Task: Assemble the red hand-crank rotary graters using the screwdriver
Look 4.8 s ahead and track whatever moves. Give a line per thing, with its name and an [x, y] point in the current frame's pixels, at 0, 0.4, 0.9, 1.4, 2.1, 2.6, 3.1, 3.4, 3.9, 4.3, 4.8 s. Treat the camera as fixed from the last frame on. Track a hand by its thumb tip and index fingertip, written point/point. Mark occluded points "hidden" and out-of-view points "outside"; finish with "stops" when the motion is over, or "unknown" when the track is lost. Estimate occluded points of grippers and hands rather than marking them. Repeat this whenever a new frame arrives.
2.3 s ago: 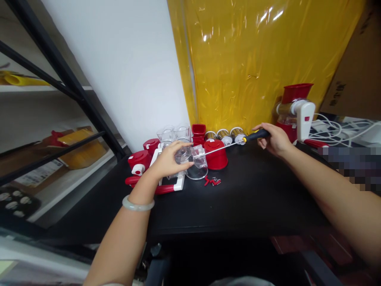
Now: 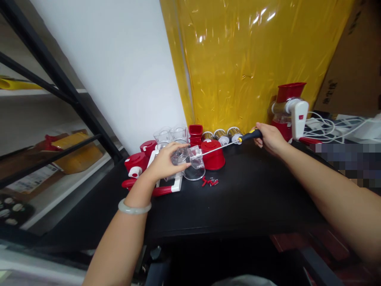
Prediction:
long screwdriver with black and yellow handle: [240, 139] [240, 140] [243, 138] [240, 136] [241, 137] [242, 134] [247, 132] [249, 132] [248, 132] [245, 134] [244, 135]
left hand: [190, 164]/[190, 147] [190, 165]/[190, 147] [189, 164]/[190, 146] [188, 161]/[187, 144] [186, 160]/[184, 142] [185, 159]/[184, 141] [185, 159]/[183, 142] [186, 164]/[186, 145] [189, 165]/[192, 147] [194, 160]/[196, 150] [196, 159]/[197, 158]
right hand: [255, 123]/[254, 133] [255, 123]/[254, 133] [258, 120]/[257, 130] [257, 122]/[255, 127] [257, 120]/[255, 129] [259, 118]/[256, 127] [263, 120]/[261, 123] [265, 119]/[264, 123] [264, 119]/[263, 123] [261, 120]/[260, 126] [260, 121]/[258, 126]

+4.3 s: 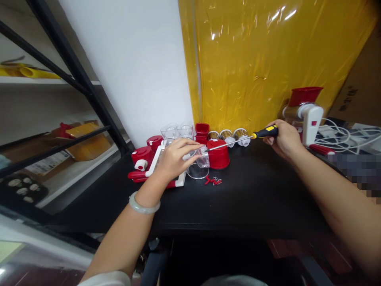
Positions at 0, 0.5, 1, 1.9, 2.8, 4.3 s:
left hand: [200, 157]/[203, 148] [202, 156]/[203, 155] [201, 156]/[201, 156] [201, 156]/[202, 156] [203, 164]/[201, 143] [200, 166]/[197, 143]
right hand: [272, 123]/[270, 128] [271, 123]/[268, 128] [276, 120]/[273, 125] [276, 119]/[272, 125] [282, 121]/[281, 123] [271, 132]/[268, 133]

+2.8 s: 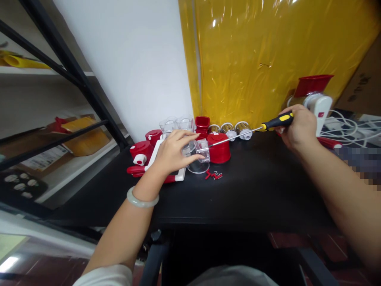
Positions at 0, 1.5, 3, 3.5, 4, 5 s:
long screwdriver with black and yellow handle: [263, 127] [255, 134] [251, 135] stops
right hand: [287, 112]/[286, 114] [274, 124]/[272, 125] [272, 123]/[268, 126] [270, 124]/[267, 124] [269, 123]/[265, 124] [272, 116]/[262, 126]

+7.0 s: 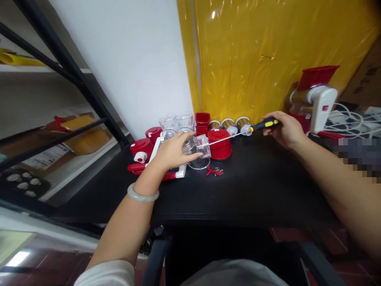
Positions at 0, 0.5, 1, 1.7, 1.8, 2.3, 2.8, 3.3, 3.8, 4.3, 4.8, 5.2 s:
right hand: [272, 115]/[267, 119] [272, 112]/[265, 120] [274, 110]/[265, 119] [271, 115]/[264, 119] [270, 113]/[263, 120] [272, 111]/[263, 120] [269, 112]/[263, 120] [277, 108]/[266, 120] [272, 115]/[263, 119] [276, 111]/[265, 119] [273, 108]/[269, 120] [276, 106]/[271, 119]

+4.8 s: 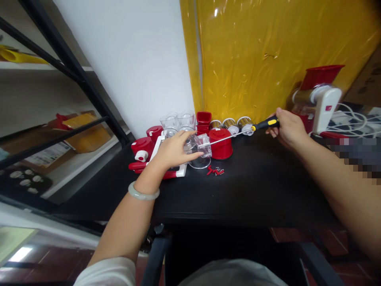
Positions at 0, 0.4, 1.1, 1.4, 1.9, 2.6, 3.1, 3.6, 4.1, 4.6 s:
long screwdriver with black and yellow handle: [254, 128] [255, 128] [266, 123] [260, 134] [261, 132] [258, 139] [254, 141] [265, 130] stops
left hand: [202, 154]/[197, 134] [202, 154]/[197, 134] [201, 153]/[196, 132] [205, 155]/[200, 129] [224, 165]/[216, 161] [215, 174]/[216, 168] [214, 174]/[214, 172] [221, 166]/[219, 165] [220, 165]/[214, 165] [220, 164]/[214, 164]
right hand: [276, 108]/[271, 120] [279, 106]/[273, 119] [289, 104]/[284, 115] [279, 114]/[275, 120] [280, 113]/[276, 118] [276, 118]/[272, 122] [273, 117]/[268, 123] [286, 109]/[282, 114] [289, 106]/[285, 112] [290, 108]/[286, 113]

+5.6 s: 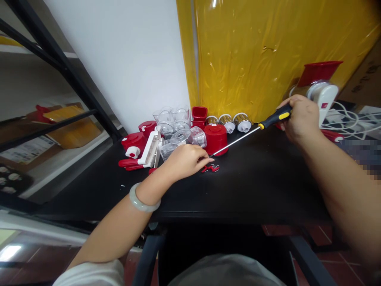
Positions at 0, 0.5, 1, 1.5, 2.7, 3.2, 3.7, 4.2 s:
clear plastic grater housing: [183, 139] [183, 139] [183, 139] [183, 139] [189, 140] stops
left hand: [213, 160]/[207, 162] [212, 161]/[206, 163] [213, 162]/[205, 163] [212, 160]/[205, 162] [200, 151]/[191, 129] stops
right hand: [287, 103]/[283, 108] [288, 101]/[283, 107] [287, 102]/[281, 108] [287, 101]/[280, 109] [282, 112]/[277, 113] [279, 113]/[274, 115] [277, 114]/[274, 116] [276, 116]/[271, 117]

